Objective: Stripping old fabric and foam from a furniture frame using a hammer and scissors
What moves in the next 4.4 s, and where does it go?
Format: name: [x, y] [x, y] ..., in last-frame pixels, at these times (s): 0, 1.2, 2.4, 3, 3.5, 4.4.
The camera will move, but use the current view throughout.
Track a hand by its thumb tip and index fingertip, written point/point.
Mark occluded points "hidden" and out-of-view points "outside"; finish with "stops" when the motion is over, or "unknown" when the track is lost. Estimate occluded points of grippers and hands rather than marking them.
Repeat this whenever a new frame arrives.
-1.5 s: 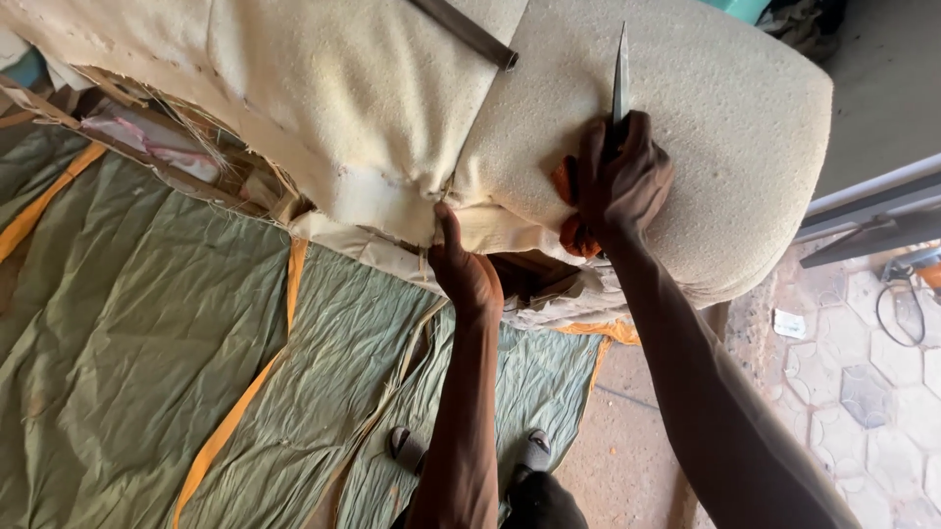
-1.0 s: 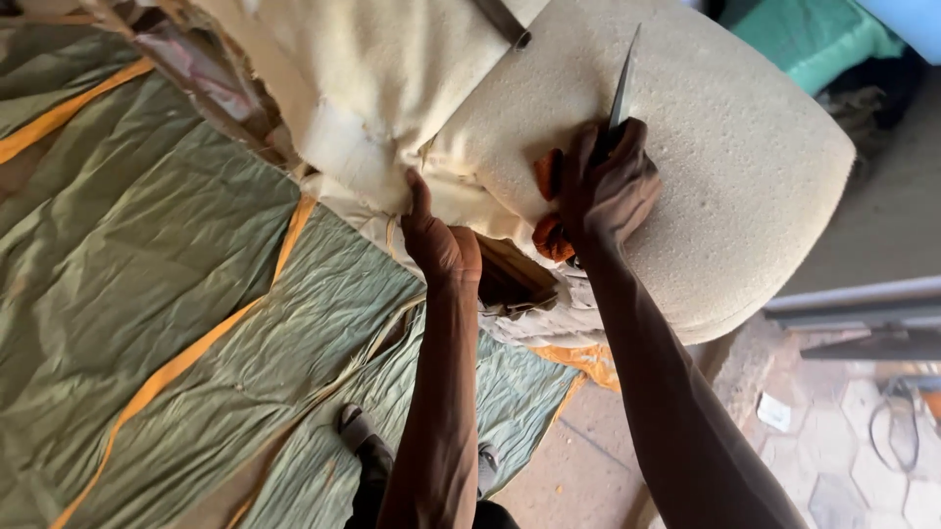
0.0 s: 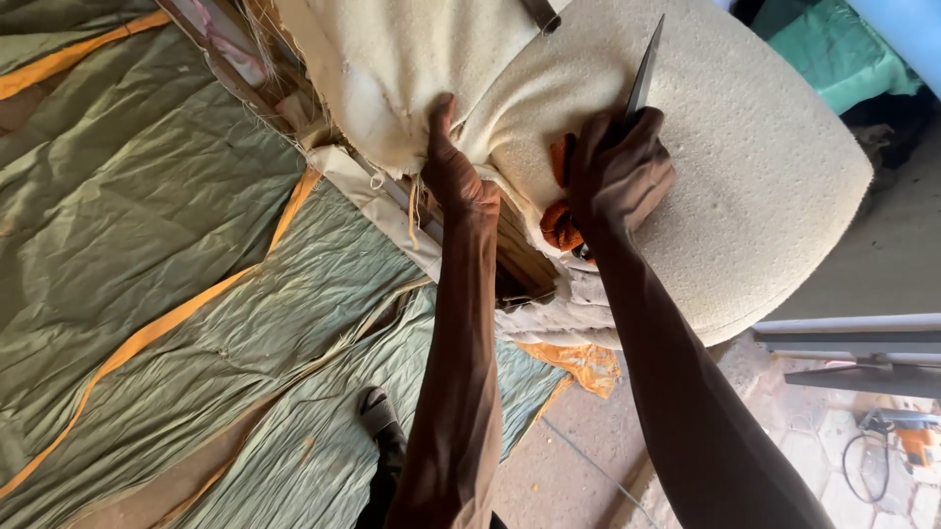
scissors with orange cloth-wrapped handles: [617, 140] [609, 142] [707, 165] stops
cream upholstery fabric cover: [478, 81] [526, 123] [522, 86] [515, 97] [505, 92] [505, 93]
left hand: [448, 98]/[445, 90] [514, 86]/[521, 77] [477, 162]/[490, 160] [481, 174]/[491, 171] [493, 196]/[482, 194] [522, 198]/[521, 194]
right hand: [613, 104]/[618, 127] [667, 69]/[660, 66] [690, 138]/[709, 157] [692, 145]/[709, 166] stops

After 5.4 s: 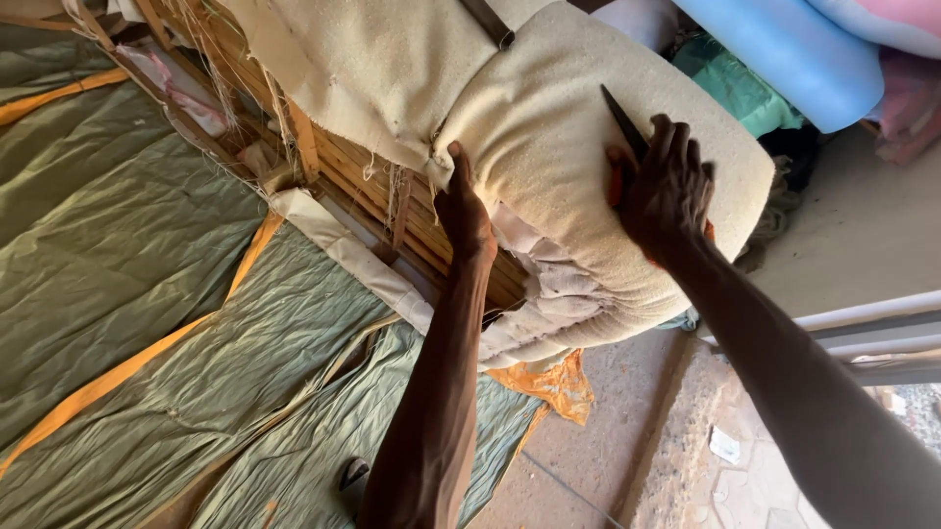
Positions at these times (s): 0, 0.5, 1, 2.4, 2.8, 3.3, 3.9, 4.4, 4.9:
cream upholstery fabric cover: [470, 103] [469, 115] [515, 153] [488, 142] [494, 142] [485, 140] stops
left hand: [462, 158]/[474, 169] [460, 162]/[472, 171] [504, 212]/[503, 214] [499, 229]/[457, 243] [542, 224]/[532, 224] [527, 233]/[513, 232] [534, 227]/[531, 228] [536, 283]/[520, 255] [492, 224]/[473, 202]
right hand: [611, 144]/[650, 123] [596, 200]/[645, 154] [619, 188]/[661, 155] [620, 188]/[657, 143] [616, 187]/[655, 143] [616, 187]/[654, 144] [625, 189]/[656, 142] stops

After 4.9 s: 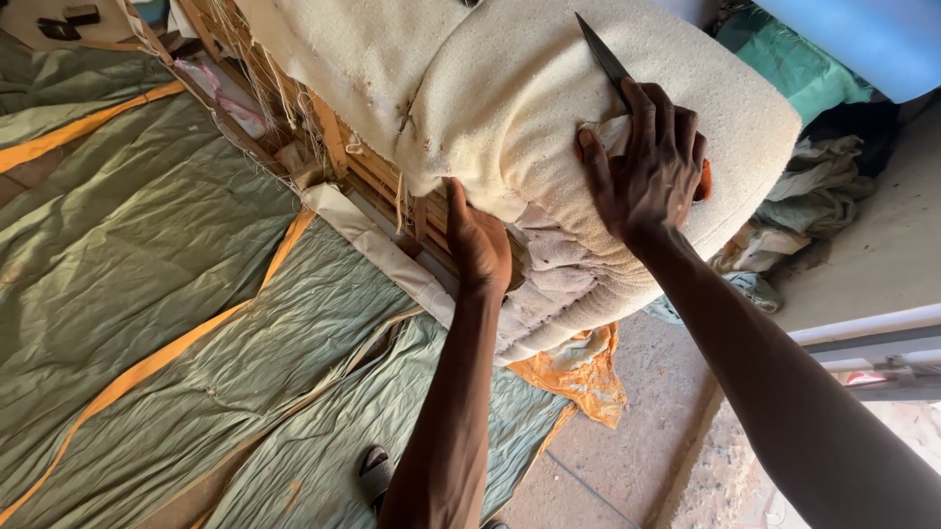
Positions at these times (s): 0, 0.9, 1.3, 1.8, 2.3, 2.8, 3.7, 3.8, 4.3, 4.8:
scissors with orange cloth-wrapped handles: [637, 103] [644, 106] [644, 104] [637, 111] [639, 102] [640, 84] [631, 82] stops
cream upholstery fabric cover: [448, 91] [456, 94] [456, 92] [472, 94] [486, 51] [454, 43] [461, 15] [463, 3] outside outside
left hand: [452, 182]/[448, 168] [442, 162]/[444, 155] [469, 149]/[479, 153] [536, 156]/[519, 154] [577, 127]/[529, 111] [496, 107]/[446, 149] [454, 74]/[455, 56] [437, 74]/[425, 33] [450, 94]/[445, 63] [494, 85]/[465, 35]
right hand: [584, 131]/[622, 83] [588, 134]/[628, 84] [586, 134]/[626, 84] [583, 137]/[622, 87] [584, 131]/[626, 82] [579, 130]/[625, 76] [497, 45]/[515, 43] [505, 10]/[511, 7] [518, 30]/[535, 34] [526, 11]/[533, 5]

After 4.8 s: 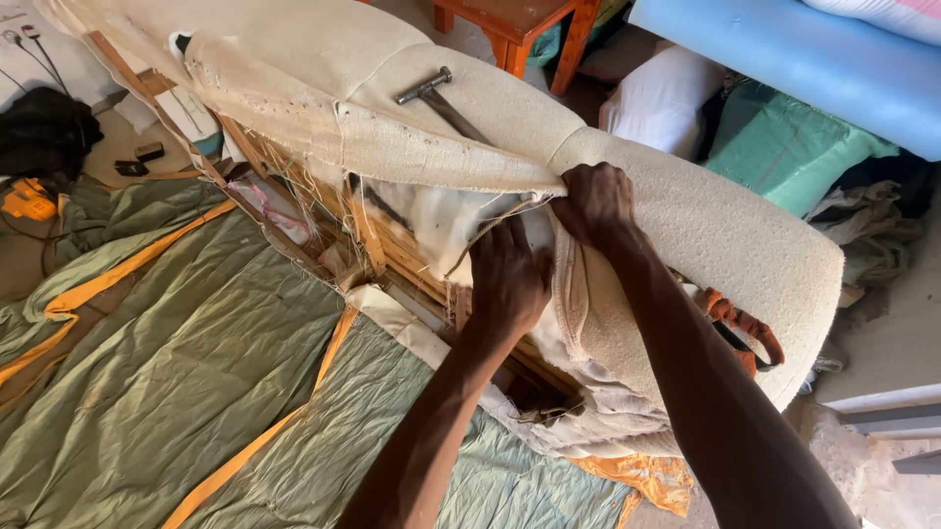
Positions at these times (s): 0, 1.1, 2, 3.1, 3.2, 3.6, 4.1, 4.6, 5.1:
cream upholstery fabric cover: [522, 172] [526, 179] [525, 181] [523, 178] [525, 177] [522, 180] [528, 182] [535, 218] [527, 249]
left hand: [549, 258]/[517, 218] [543, 249]/[497, 230] [533, 257]/[492, 243] [525, 260]/[489, 244] [525, 268]/[486, 248] [520, 469]/[492, 471] [542, 443]/[528, 425] [587, 380]/[575, 360] [558, 355]/[557, 363]
right hand: [568, 185]/[574, 181] [582, 210]/[578, 203] [566, 206]/[566, 203] [571, 211]/[565, 202] [571, 212]/[568, 202] [551, 194]/[560, 194] [563, 204]/[564, 190] [536, 248]/[560, 204] [692, 294]/[683, 262]

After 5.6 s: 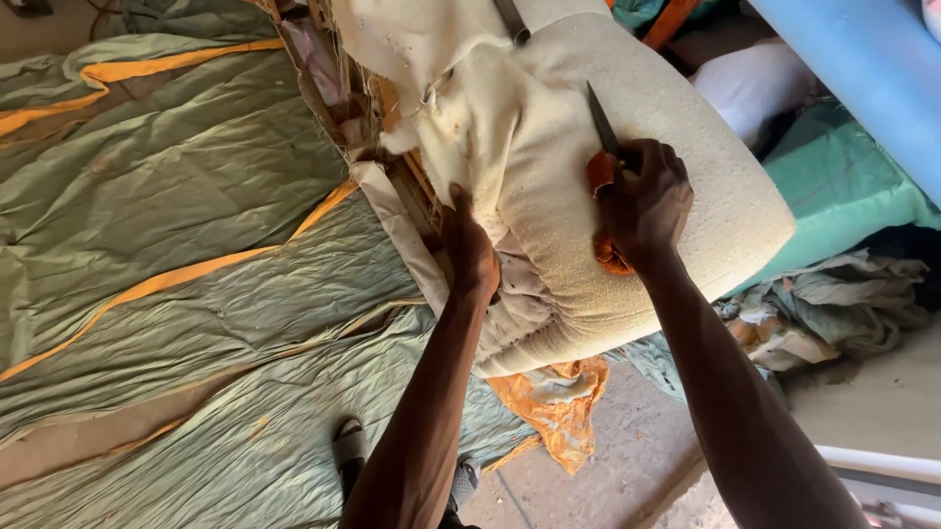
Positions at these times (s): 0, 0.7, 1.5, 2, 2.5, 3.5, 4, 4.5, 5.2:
scissors with orange cloth-wrapped handles: [617, 169] [599, 167] [614, 158] [616, 177] [614, 152] [624, 158] [617, 169] [617, 169] [614, 158]
cream upholstery fabric cover: [463, 110] [471, 106] [471, 113] [470, 159] [468, 152] [465, 125] [458, 136] [464, 131] [480, 126]
left hand: [452, 171]/[468, 183] [506, 182]/[487, 220] [459, 177]/[484, 231] [463, 268]/[471, 227] [460, 239]/[468, 278] [495, 285]/[486, 236] [472, 277]/[466, 287] [403, 315]/[384, 291] [579, 267]/[623, 236]
right hand: [612, 163]/[624, 153] [507, 198]/[572, 162] [559, 178]/[576, 154] [575, 182]/[602, 148] [562, 177]/[581, 173] [598, 151]/[601, 148] [557, 287]/[534, 294] [473, 297]/[481, 293] [460, 274]/[463, 261]

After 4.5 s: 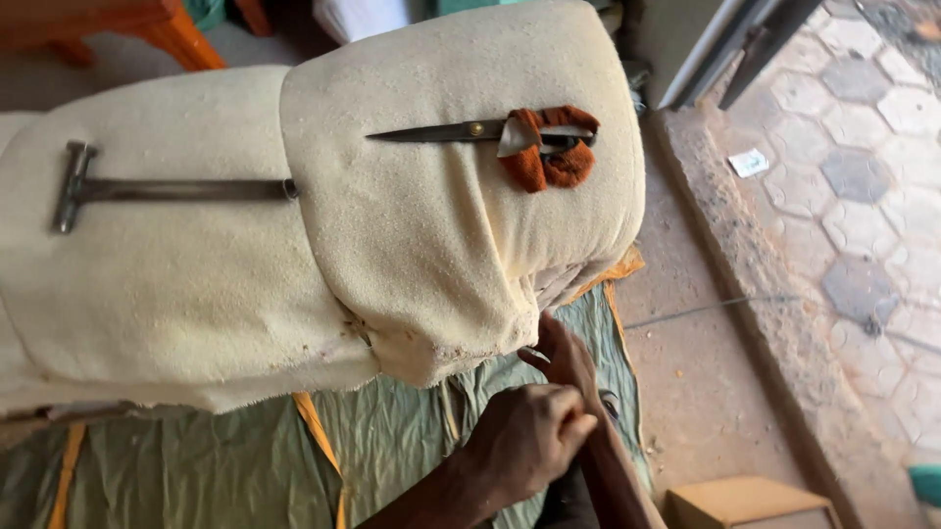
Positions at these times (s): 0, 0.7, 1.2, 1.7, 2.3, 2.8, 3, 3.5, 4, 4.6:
scissors with orange cloth-wrapped handles: [493, 134] [494, 137] [492, 146] [478, 138] [474, 141] [479, 141] [477, 140] stops
cream upholstery fabric cover: [368, 272] [372, 254] [382, 305] [388, 284] [385, 287] [382, 293] [383, 292] [381, 297] [373, 297] [360, 297]
left hand: [595, 417]/[561, 428] [624, 228]/[604, 170] [626, 238]/[604, 190] [607, 202]/[572, 183] [599, 199]/[573, 186] [605, 200]/[581, 187] [606, 198]/[580, 185] [604, 198]/[580, 185] [606, 200]/[581, 187] [594, 195]/[577, 184]
right hand: [558, 326]/[544, 313] [535, 333]/[517, 323] [533, 318]/[505, 292] [507, 308]/[498, 283] [510, 325]/[495, 321] [502, 325]/[509, 318] [510, 321]/[513, 304] [510, 316]/[492, 295] [500, 308]/[475, 281] [486, 329]/[478, 302]

